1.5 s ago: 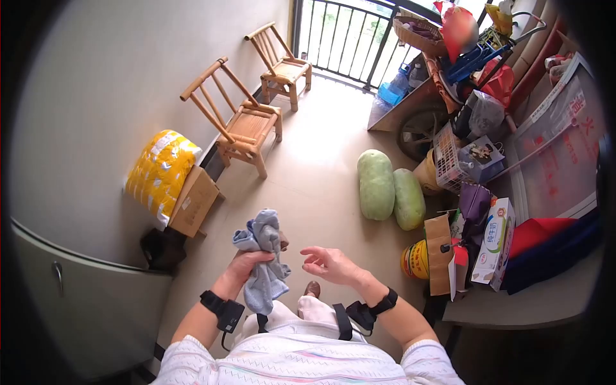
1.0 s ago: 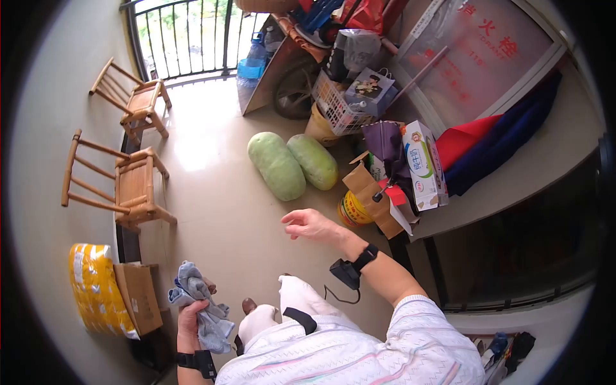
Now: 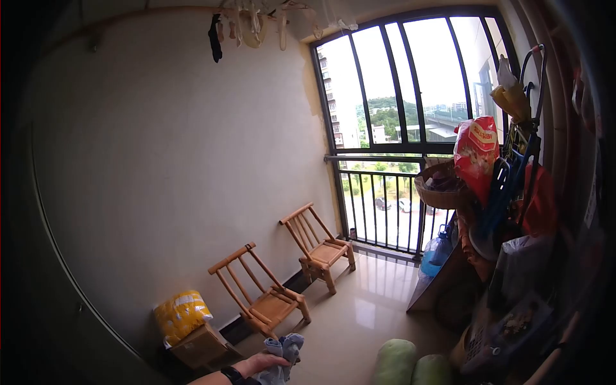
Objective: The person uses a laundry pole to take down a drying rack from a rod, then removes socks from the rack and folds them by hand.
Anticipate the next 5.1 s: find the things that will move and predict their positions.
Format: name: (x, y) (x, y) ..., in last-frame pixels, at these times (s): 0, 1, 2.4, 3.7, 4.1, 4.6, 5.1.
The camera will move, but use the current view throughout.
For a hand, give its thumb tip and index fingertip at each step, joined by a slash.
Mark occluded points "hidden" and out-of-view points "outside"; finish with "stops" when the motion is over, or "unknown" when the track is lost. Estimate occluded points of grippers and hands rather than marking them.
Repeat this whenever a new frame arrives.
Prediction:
pink forked laundry pole: (565, 308) (565, 308) (588, 174) (241, 215) (302, 137) (289, 69) (275, 60)
bundle of gray and blue socks: (281, 356) (291, 343) (292, 345) (178, 220) (209, 248) (201, 271) (205, 267)
left hand: (289, 364)/(291, 359) (296, 354)/(297, 351) (304, 347)/(305, 342) (182, 217)/(190, 199) (213, 245)/(219, 233) (204, 270)/(208, 266) (213, 263)/(214, 262)

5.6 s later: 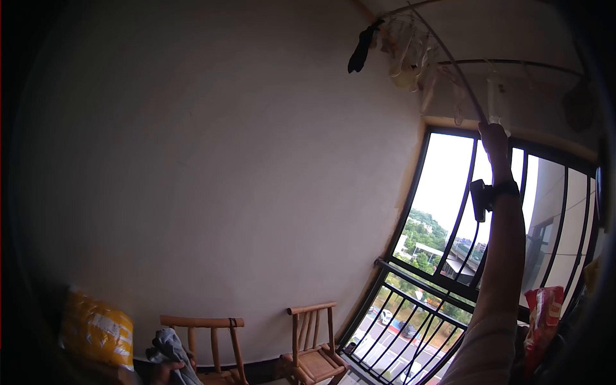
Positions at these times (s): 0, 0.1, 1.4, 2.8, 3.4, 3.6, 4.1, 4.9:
pink forked laundry pole: (484, 121) (484, 121) (483, 126) (470, 116) (455, 110) (449, 107) (463, 116) (437, 98)
bundle of gray and blue socks: (172, 355) (171, 354) (183, 361) (177, 370) (169, 371) (167, 371) (168, 367) (170, 367)
left hand: (176, 365)/(180, 366) (176, 365)/(180, 365) (190, 370)/(194, 371) (178, 368)/(181, 366) (173, 368)/(176, 363) (170, 366)/(173, 362) (171, 362)/(174, 357) (175, 358)/(176, 351)
right hand: (480, 120)/(486, 132) (480, 120)/(486, 133) (484, 127)/(484, 144) (469, 114)/(468, 130) (453, 101)/(450, 119) (447, 98)/(444, 114) (460, 108)/(460, 127) (436, 88)/(434, 106)

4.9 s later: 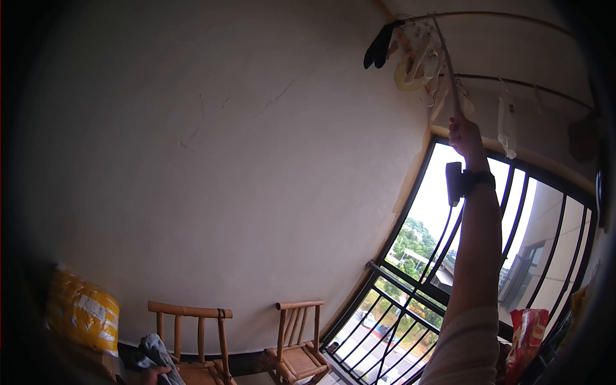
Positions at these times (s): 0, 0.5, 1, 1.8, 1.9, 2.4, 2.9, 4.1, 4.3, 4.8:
pink forked laundry pole: (457, 114) (442, 100) (435, 120) (330, 378) outside outside hidden hidden hidden (72, 329)
round metal clip drying rack with socks: (410, 50) (403, 41) (401, 15) (261, 324) (246, 339) (141, 384) hidden hidden hidden hidden
bundle of gray and blue socks: (159, 359) (150, 361) (149, 364) hidden hidden (53, 317) hidden hidden hidden hidden
left hand: (164, 350)/(166, 343) (156, 350)/(158, 341) (147, 354)/(151, 345) (63, 330)/(68, 322) (62, 330)/(68, 321) (52, 310)/(70, 299) unknown
right hand: (458, 104)/(453, 121) (442, 95)/(436, 108) (426, 124)/(423, 137) outside outside unknown

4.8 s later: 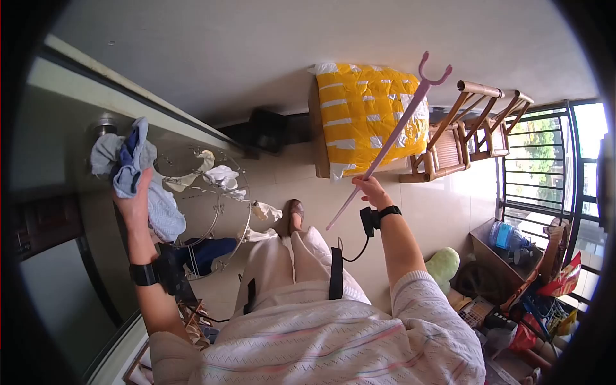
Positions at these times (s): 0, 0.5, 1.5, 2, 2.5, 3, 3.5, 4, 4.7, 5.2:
pink forked laundry pole: (383, 152) (375, 162) (342, 98) (319, 119) stops
round metal clip drying rack with socks: (197, 212) (194, 219) (182, 216) (174, 194) stops
bundle of gray and blue socks: (137, 178) (130, 191) (124, 225) (183, 221) (243, 282) (280, 322) (296, 341) (285, 343) (271, 320) (271, 299)
gray sock: hidden hidden (130, 229) (196, 206) (283, 285) (296, 333) (302, 354) (317, 353) (308, 341) (310, 329)
light blue ribbed sock: hidden hidden hidden hidden hidden hidden hidden (281, 353) (272, 330) (273, 313)
left hand: (147, 168)/(135, 158) (143, 191)/(134, 176) (123, 240)/(136, 213) (190, 235)/(203, 201) (249, 288)/(259, 277) (291, 325)/(298, 316) (309, 354)/(318, 341) (296, 346)/(303, 340) (284, 319)/(288, 307) (283, 296)/(287, 282)
right hand: (354, 179)/(354, 181) (331, 184)/(334, 186) (299, 112)/(302, 119) (250, 212)/(250, 194) (271, 291)/(277, 276) (297, 334)/(295, 325) (304, 343)/(312, 335) (325, 348)/(321, 343) (330, 347)/(327, 345) (336, 346)/(333, 338)

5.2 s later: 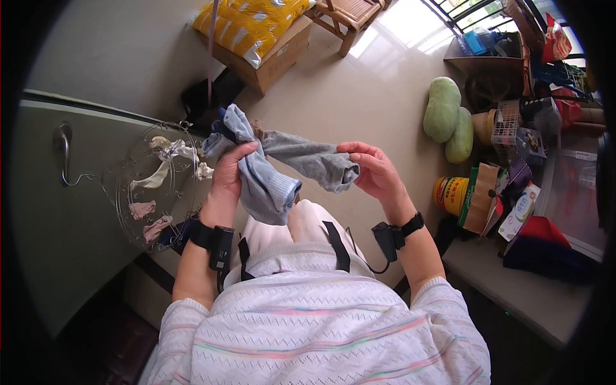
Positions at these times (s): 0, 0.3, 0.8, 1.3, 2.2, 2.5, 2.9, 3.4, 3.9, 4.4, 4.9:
bundle of gray and blue socks: (250, 162) (243, 113) (352, 58) (402, 34) (382, 27) (404, 32) (407, 27) (430, 34) (426, 25) outside outside
gray sock: (311, 159) (338, 107) (386, 63) (418, 48) hidden hidden hidden hidden hidden hidden hidden
light blue ribbed sock: (267, 178) (257, 132) (363, 74) (413, 50) (415, 34) (427, 37) (433, 36) (453, 47) (445, 30) outside outside
left hand: (252, 142)/(252, 132) (251, 101)/(255, 91) (368, 54)/(366, 45) (415, 37)/(409, 32) (400, 33)/(394, 28) (423, 34)/(415, 32) (422, 29)/(416, 26) (444, 41)/(439, 39) (438, 28)/(436, 29) outside outside
right hand: (355, 153)/(342, 147) (355, 97)/(340, 87) (395, 50)/(384, 46) (423, 47)/(416, 52) (435, 32)/(428, 32) (431, 30)/(424, 32) (445, 38)/(439, 40) (465, 50)/(458, 49) (452, 23)/(445, 22) outside outside

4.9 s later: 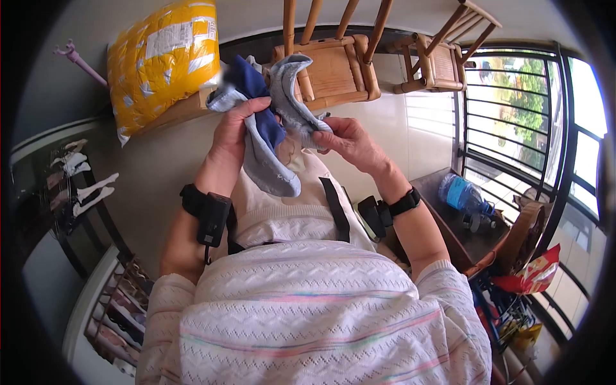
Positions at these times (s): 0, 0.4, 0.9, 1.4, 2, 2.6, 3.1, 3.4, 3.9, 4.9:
bundle of gray and blue socks: (252, 120) (242, 162) (285, 199) (334, 221) (361, 245) (372, 253) (369, 252) (371, 249) (365, 257) (366, 261)
light blue ribbed sock: (294, 101) (265, 122) (288, 153) (338, 198) (356, 223) (381, 231) (373, 226) (374, 228) (375, 236) (381, 243)
left hand: (265, 100)/(269, 96) (239, 138)/(240, 132) (272, 187)/(267, 182) (339, 209)/(325, 209) (363, 237)/(351, 237) (378, 245)/(364, 244) (374, 242)/(361, 242) (374, 243)/(361, 242) (368, 250)/(356, 249) (369, 256)/(357, 255)
right hand: (314, 139)/(308, 139) (309, 133)/(294, 129) (296, 140)/(297, 146) (331, 189)/(333, 193) (350, 215)/(348, 213) (375, 227)/(371, 230) (367, 211)/(367, 209) (373, 224)/(366, 215) (378, 232)/(372, 233) (392, 235)/(381, 243)

